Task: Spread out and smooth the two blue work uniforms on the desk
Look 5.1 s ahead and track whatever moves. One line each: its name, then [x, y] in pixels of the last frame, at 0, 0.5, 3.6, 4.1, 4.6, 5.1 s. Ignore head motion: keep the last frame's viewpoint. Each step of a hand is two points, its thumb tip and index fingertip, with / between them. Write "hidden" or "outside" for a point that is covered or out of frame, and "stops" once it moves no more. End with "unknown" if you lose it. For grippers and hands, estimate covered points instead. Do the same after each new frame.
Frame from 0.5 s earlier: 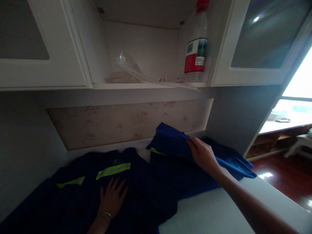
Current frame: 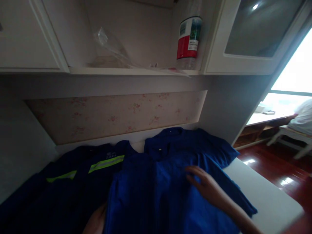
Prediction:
blue long-sleeved work jacket with two reflective strips: [168, 195] [176, 189] [75, 228] [89, 208] stops
blue short-sleeved work shirt with one long reflective stripe: [195, 142] [195, 142] [195, 142] [195, 142] [195, 142] [198, 147]
left hand: [106, 198]/[112, 195] [133, 208]/[133, 198] unknown
right hand: [190, 178]/[187, 173] [206, 165]/[206, 159] [125, 182]/[124, 185] [172, 177]/[169, 168] [171, 182]/[166, 180] [192, 148]/[191, 151]

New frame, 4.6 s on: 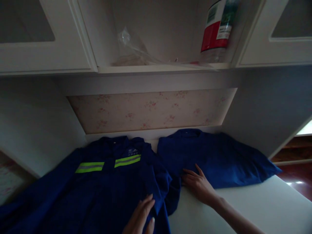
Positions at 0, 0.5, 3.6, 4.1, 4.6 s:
blue short-sleeved work shirt with one long reflective stripe: [212, 159] [219, 154] hidden [113, 195] [111, 197]
left hand: [149, 218]/[154, 201] [163, 195]/[163, 188] unknown
right hand: [184, 185]/[179, 183] [213, 153]/[212, 157] unknown

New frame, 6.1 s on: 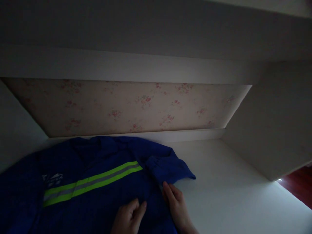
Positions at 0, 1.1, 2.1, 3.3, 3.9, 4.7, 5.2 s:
blue short-sleeved work shirt with one long reflective stripe: [93, 205] [93, 205] [93, 205] [93, 205] [92, 213] outside [163, 228]
left hand: [146, 201]/[135, 218] [147, 204]/[137, 220] [147, 203]/[137, 220] [146, 204]/[137, 220] outside unknown
right hand: [163, 182]/[167, 197] [163, 183]/[166, 198] [163, 183]/[166, 197] [163, 183]/[166, 197] [174, 176]/[167, 186] [252, 126]/[247, 137] outside

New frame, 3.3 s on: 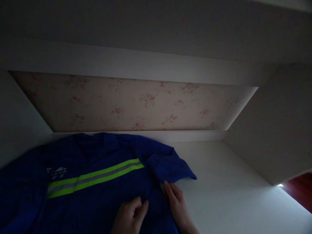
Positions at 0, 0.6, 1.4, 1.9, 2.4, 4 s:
blue short-sleeved work shirt with one long reflective stripe: [93, 198] [87, 221] outside outside outside outside
left hand: [148, 201]/[138, 217] outside unknown
right hand: [164, 182]/[166, 196] [176, 175]/[168, 185] [258, 129]/[252, 139] outside outside [301, 167]/[292, 162]

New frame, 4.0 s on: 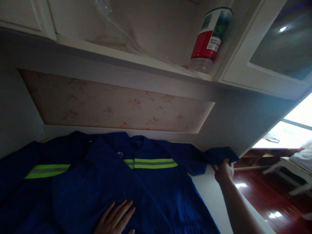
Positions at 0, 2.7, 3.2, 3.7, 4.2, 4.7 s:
blue short-sleeved work shirt with one long reflective stripe: [139, 192] [144, 205] [143, 205] [176, 182] [182, 174] [184, 172]
right hand: [224, 153]/[224, 152] [247, 191]/[233, 178] [196, 190]/[195, 185] unknown

